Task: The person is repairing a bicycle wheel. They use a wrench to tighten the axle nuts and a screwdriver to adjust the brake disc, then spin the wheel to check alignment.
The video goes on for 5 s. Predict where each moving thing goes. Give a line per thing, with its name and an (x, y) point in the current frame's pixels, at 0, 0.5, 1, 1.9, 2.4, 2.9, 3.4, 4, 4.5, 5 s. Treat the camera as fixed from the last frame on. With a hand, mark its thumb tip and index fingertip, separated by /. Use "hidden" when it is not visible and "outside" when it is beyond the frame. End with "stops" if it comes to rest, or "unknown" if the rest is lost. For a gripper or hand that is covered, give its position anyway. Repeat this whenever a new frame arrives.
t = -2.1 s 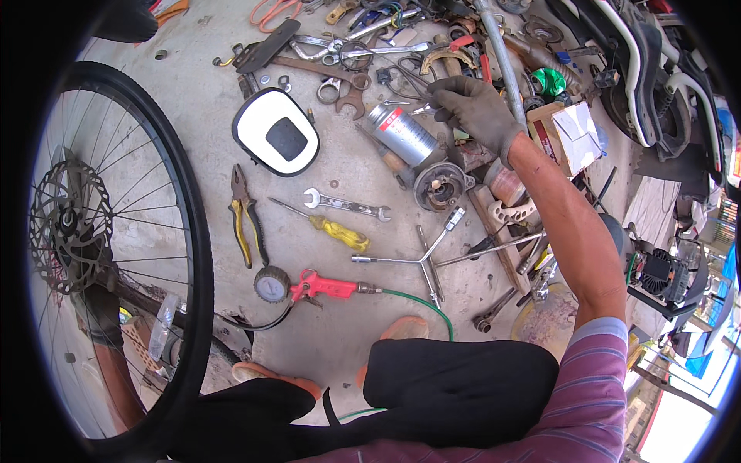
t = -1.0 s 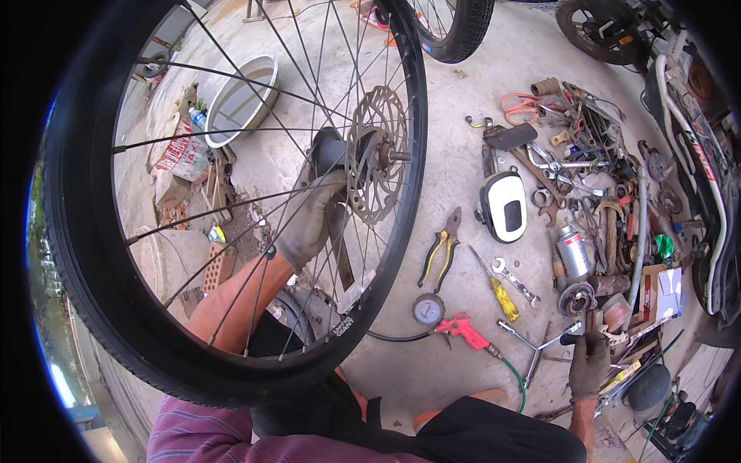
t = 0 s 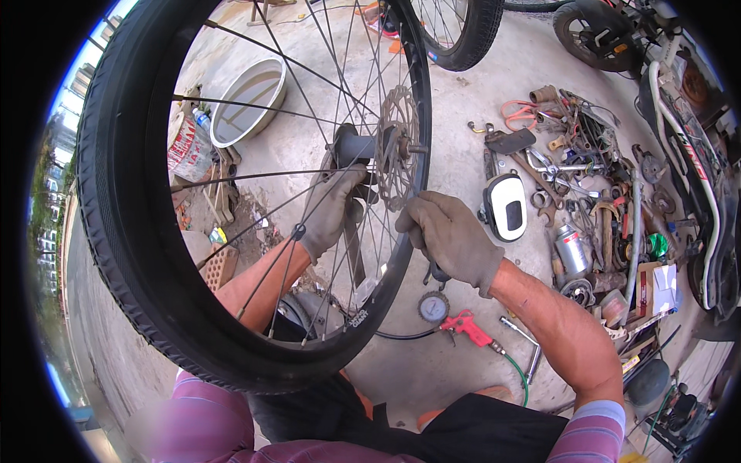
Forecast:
black-handled screwdriver: (438, 264) (420, 252) (445, 245) (422, 226) (452, 180) (445, 165) (455, 204) (449, 235) (445, 260) (421, 265)
right hand: (413, 208)/(409, 226) (411, 186)/(400, 214) (420, 186)/(419, 219) (422, 178)/(408, 203) (417, 154)/(426, 138) (415, 159)/(422, 139) (432, 150)/(426, 153) (418, 190)/(413, 194) (417, 181)/(415, 194) (414, 192)/(406, 199)

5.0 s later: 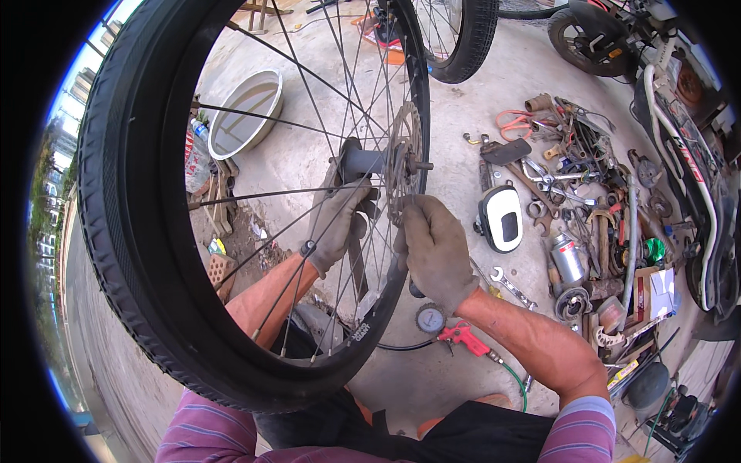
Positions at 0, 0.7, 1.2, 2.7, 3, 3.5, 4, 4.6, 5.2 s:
black-handled screwdriver: (417, 280) (425, 267) (447, 244) (453, 177) (453, 167) (539, 265) (552, 264) stops
silver open-ended wrench: (513, 288) (513, 288) (513, 288) (513, 288) (513, 288) (513, 288) (513, 288) (513, 294) (462, 197)
left hand: (361, 193)/(372, 189) (366, 190)/(379, 188) (368, 189)/(379, 189) (375, 189)/(375, 185) (370, 189)/(372, 184) (347, 187)/(360, 176) (352, 187)/(364, 180) (354, 188)/(368, 186) (367, 184)/(376, 180)
right hand: (409, 208)/(401, 215) (415, 193)/(407, 203) (421, 179)/(430, 175) (424, 182)/(437, 164) (440, 186)/(455, 179) (531, 273)/(540, 264) (516, 295)/(521, 283) (523, 290)/(527, 284) (445, 171)/(444, 183)

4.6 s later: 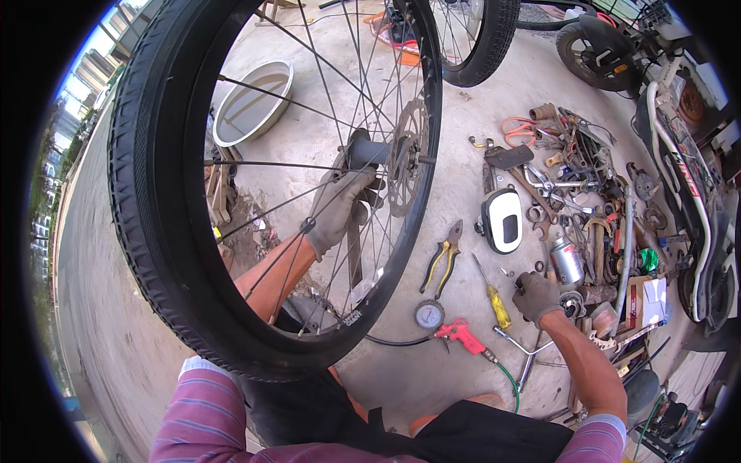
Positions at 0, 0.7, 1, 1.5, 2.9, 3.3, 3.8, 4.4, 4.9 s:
bicycle wheel with brake disc: (373, 152) (380, 154) (380, 153) (382, 153) (390, 153) (396, 154) (397, 157) (396, 155) (385, 157)
silver open-ended wrench: (521, 285) (478, 190) (462, 182) (455, 179) (465, 193) (462, 217) (445, 211) (444, 208) (458, 188)
left hand: (362, 181)/(376, 179) (378, 176)/(386, 174) (374, 175)/(384, 175) (375, 179)/(384, 176) (383, 177)/(385, 174) (386, 181)/(388, 185) (391, 178)/(388, 173) (385, 176)/(392, 174) (379, 185)/(380, 170)
right hand: (520, 292)/(524, 286) (455, 168)/(452, 180) (424, 165)/(424, 169) (428, 157)/(439, 168) (455, 180)/(449, 185) (455, 207)/(455, 192) (432, 212)/(446, 178) (434, 203)/(434, 181) (439, 188)/(442, 166)

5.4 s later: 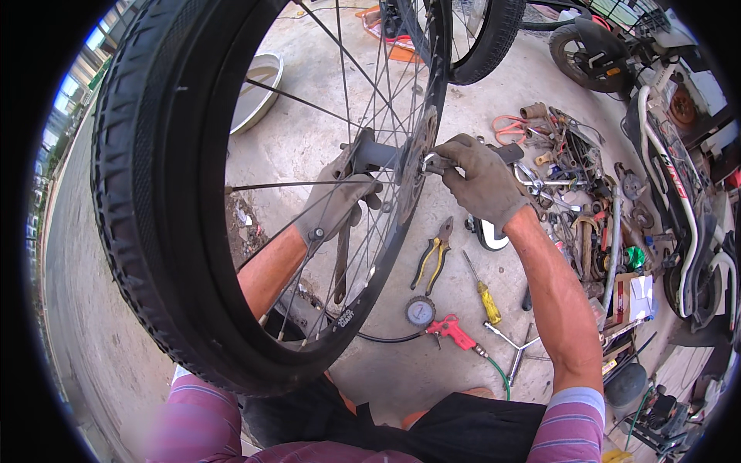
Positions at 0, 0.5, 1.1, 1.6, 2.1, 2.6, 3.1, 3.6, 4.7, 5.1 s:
bicycle wheel with brake disc: (381, 155) (385, 156) (432, 167) (458, 168) (458, 163) (445, 169) (435, 168) (434, 168) (447, 152) (441, 147)
silver open-ended wrench: (463, 178) (474, 255) (477, 262) (480, 268) stops
large rusty adjustable wrench: (345, 231) (348, 234) (367, 231) (334, 235) (356, 238) (349, 238) (349, 238) (349, 238) (373, 225) (354, 224)
left hand: (373, 184)/(373, 171) (376, 186)/(375, 167) (416, 180)/(400, 163) (383, 185)/(376, 176) (381, 164)/(365, 174) (377, 166)/(387, 148) (386, 179)/(390, 158) (387, 176)/(390, 159) (381, 218)/(365, 204) (368, 205)/(363, 206)
right hand: (446, 168)/(438, 154) (467, 260)/(470, 255) (476, 179)/(467, 170) (490, 184)/(480, 163) (497, 187)/(484, 159) (481, 180)/(476, 156) (481, 161)/(460, 161) (471, 166)/(451, 166) (490, 175)/(483, 168) (483, 158)/(470, 158)

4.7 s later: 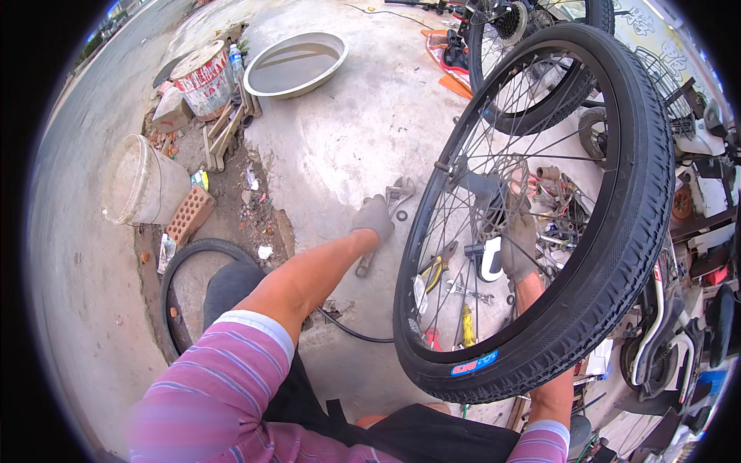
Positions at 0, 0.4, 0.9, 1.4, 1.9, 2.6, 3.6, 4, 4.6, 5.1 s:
bicycle wheel with brake disc: (477, 185) (475, 180) (475, 179) (471, 178) (474, 178) (455, 188) (439, 167) (443, 168) (440, 171) (444, 177)
silver open-ended wrench: (470, 293) (470, 293) (470, 293) (470, 293) (470, 293) (470, 293) (470, 297) (490, 258) (503, 237) (507, 244)
large rusty adjustable wrench: (380, 228) (367, 222) (389, 228) (398, 227) (404, 226) hidden (382, 218) (384, 223) (377, 228) (377, 242)
left hand: (390, 224)/(378, 207) (388, 208)/(380, 207) (417, 204)/(411, 220) (417, 210)/(409, 220) (424, 208)/(416, 204) (442, 202)/(435, 164) (419, 200)/(412, 177) (423, 197)/(417, 192) (415, 197)/(407, 191) (424, 206)/(417, 212)
right hand: (507, 215)/(502, 208) (508, 199)/(495, 196) (507, 198)/(495, 188) (502, 204)/(499, 183) (502, 206)/(499, 187) (490, 190)/(477, 201) (470, 303)/(472, 297) (481, 269)/(478, 269) (498, 247)/(497, 243) (503, 244)/(500, 252)

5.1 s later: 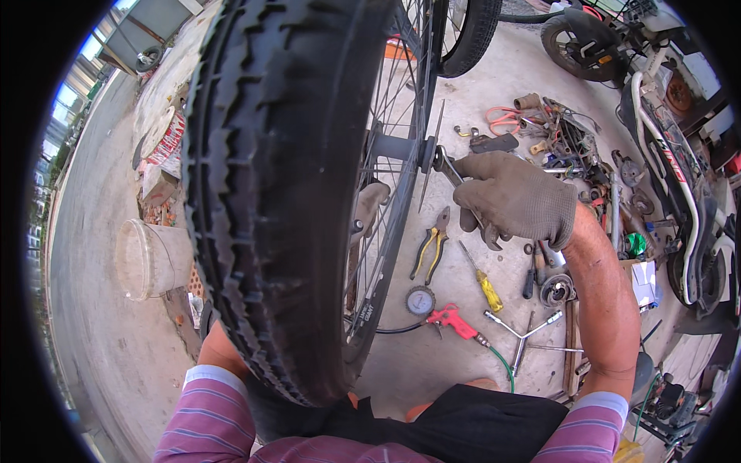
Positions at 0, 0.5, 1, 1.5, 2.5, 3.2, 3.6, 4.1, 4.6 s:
bicycle wheel with brake disc: (394, 148) (392, 150) (389, 153) (389, 154) (352, 153) (361, 153) (354, 147) (356, 172) (343, 148)
silver open-ended wrench: (467, 197) (453, 202) (442, 211) (431, 209) (397, 198) (404, 197) (399, 187) (406, 204) (411, 193)
large rusty adjustable wrench: (354, 237) (353, 224) (353, 226) (342, 224) (331, 231) (332, 229) (326, 224) (317, 238) (325, 231)
left hand: (383, 186)/(382, 194) (374, 186)/(368, 197) (372, 183)/(372, 200) (371, 186)/(372, 198) (346, 191)/(346, 206) (350, 200)/(351, 210) (345, 193)/(340, 203) (341, 214)/(344, 217) (341, 198)/(337, 194)
right hand: (469, 198)/(473, 207) (454, 228)/(454, 212) (442, 211)/(440, 199) (416, 215)/(415, 212) (393, 210)/(409, 169) (397, 206)/(410, 170) (394, 198)/(405, 163) (401, 196)/(408, 162) (411, 199)/(410, 185)

